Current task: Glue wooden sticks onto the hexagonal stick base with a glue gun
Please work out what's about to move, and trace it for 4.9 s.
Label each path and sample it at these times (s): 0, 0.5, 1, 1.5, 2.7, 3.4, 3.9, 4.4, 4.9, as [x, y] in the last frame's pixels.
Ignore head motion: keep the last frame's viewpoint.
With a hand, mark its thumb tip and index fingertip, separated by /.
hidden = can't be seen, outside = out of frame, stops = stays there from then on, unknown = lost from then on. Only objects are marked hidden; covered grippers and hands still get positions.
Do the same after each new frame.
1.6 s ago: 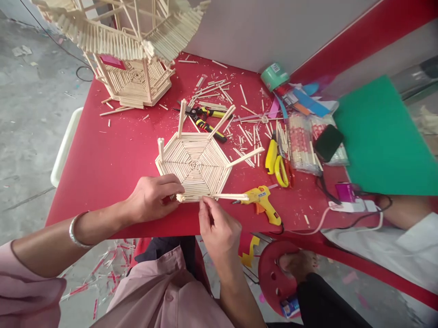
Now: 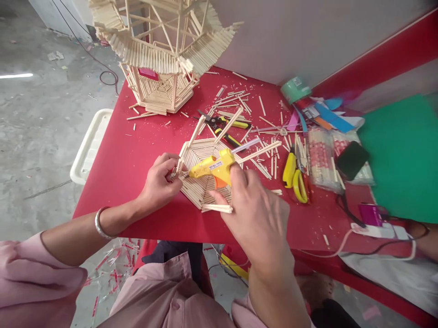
yellow glue gun: [219, 168] [216, 173] [216, 173] [217, 173] [256, 197] [280, 215] stops
right hand: [219, 183]/[228, 171] [225, 187]/[230, 179] [228, 185]/[230, 179] [233, 187]/[232, 181] [251, 213]/[269, 202] [258, 230]/[250, 218] [197, 190]/[199, 194] [200, 193]/[198, 196] [201, 193]/[197, 195]

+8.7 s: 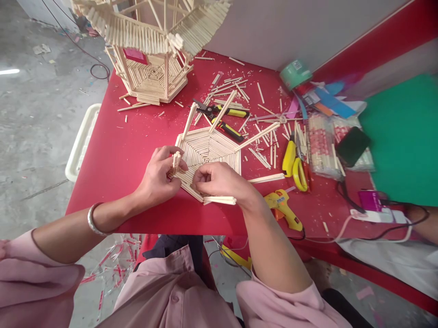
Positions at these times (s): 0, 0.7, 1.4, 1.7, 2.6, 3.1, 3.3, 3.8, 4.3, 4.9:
left hand: [173, 177]/[185, 172] [173, 177]/[184, 172] [173, 177]/[184, 172] [172, 177]/[184, 173] [172, 177]/[182, 174] [172, 178]/[183, 174] [172, 177]/[182, 175] [172, 177]/[182, 175] [174, 175]/[183, 172] [181, 171]/[184, 167]
right hand: [200, 186]/[195, 187] [199, 185]/[195, 188] [197, 185]/[195, 187] [196, 185]/[193, 186] [197, 182]/[195, 185] [201, 187]/[197, 189] [203, 189]/[199, 191] [206, 192]/[200, 192] [207, 170]/[200, 176] [228, 177]/[225, 193]

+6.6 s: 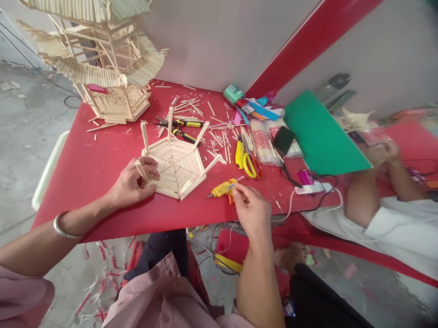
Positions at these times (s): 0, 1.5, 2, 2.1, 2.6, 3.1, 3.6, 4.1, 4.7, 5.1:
short thin wooden stick: hidden hidden hidden hidden hidden hidden hidden hidden [223, 153] [228, 189]
left hand: [154, 182]/[157, 178] [156, 179]/[159, 174] [131, 183]/[130, 175] [116, 188]/[114, 182] [199, 227]/[207, 223] [221, 208]/[228, 208] [228, 212]/[235, 212] [223, 207]/[228, 207] [225, 205]/[230, 204] [231, 193]/[229, 190]
right hand: [237, 190]/[232, 184] [225, 155]/[220, 155] [224, 155]/[220, 156] [225, 156]/[220, 157] [225, 156]/[220, 155] [223, 156]/[217, 157] [224, 159]/[217, 159] [226, 155]/[221, 153] [227, 155]/[222, 155] [234, 190]/[228, 191]

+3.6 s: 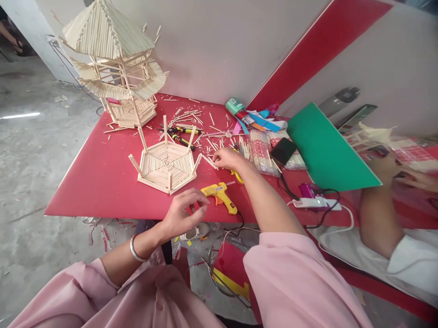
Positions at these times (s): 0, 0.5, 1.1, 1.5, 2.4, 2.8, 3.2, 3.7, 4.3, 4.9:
short thin wooden stick: hidden hidden [218, 159] [210, 188] [217, 204] [209, 211] [195, 219] [191, 215] [193, 215] [195, 212]
left hand: [204, 206]/[210, 206] [201, 202]/[205, 202] [203, 200]/[209, 200] [212, 191]/[213, 189] [212, 208]/[213, 214] [207, 215]/[208, 220] [198, 216]/[194, 219] [192, 218]/[191, 221] [192, 217]/[193, 220] [195, 216]/[194, 220]
right hand: [218, 164]/[212, 164] [220, 161]/[216, 159] [221, 161]/[216, 160] [216, 189]/[211, 190] [220, 208]/[211, 208] [214, 213]/[208, 215] [203, 220]/[193, 218] [196, 215]/[192, 220] [196, 216]/[194, 221] [200, 214]/[195, 219]

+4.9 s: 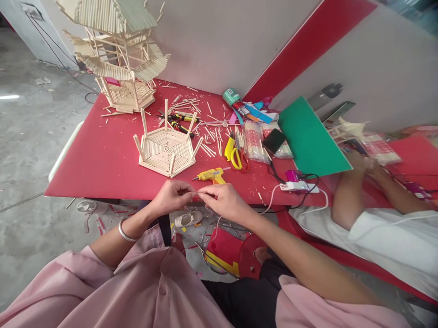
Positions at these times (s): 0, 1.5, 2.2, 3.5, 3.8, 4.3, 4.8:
yellow glue gun: [214, 176] [214, 176] [214, 176] [188, 155] stops
short thin wooden stick: [196, 192] [224, 155] [187, 190] hidden hidden hidden hidden
left hand: [196, 195]/[194, 199] [218, 152]/[220, 156] [189, 184]/[184, 189] [163, 163]/[165, 168] [164, 166]/[163, 172] [162, 169]/[164, 176] [162, 169]/[163, 176]
right hand: [200, 194]/[195, 199] [229, 158]/[225, 161] [212, 184]/[207, 181] [199, 161]/[195, 151] stops

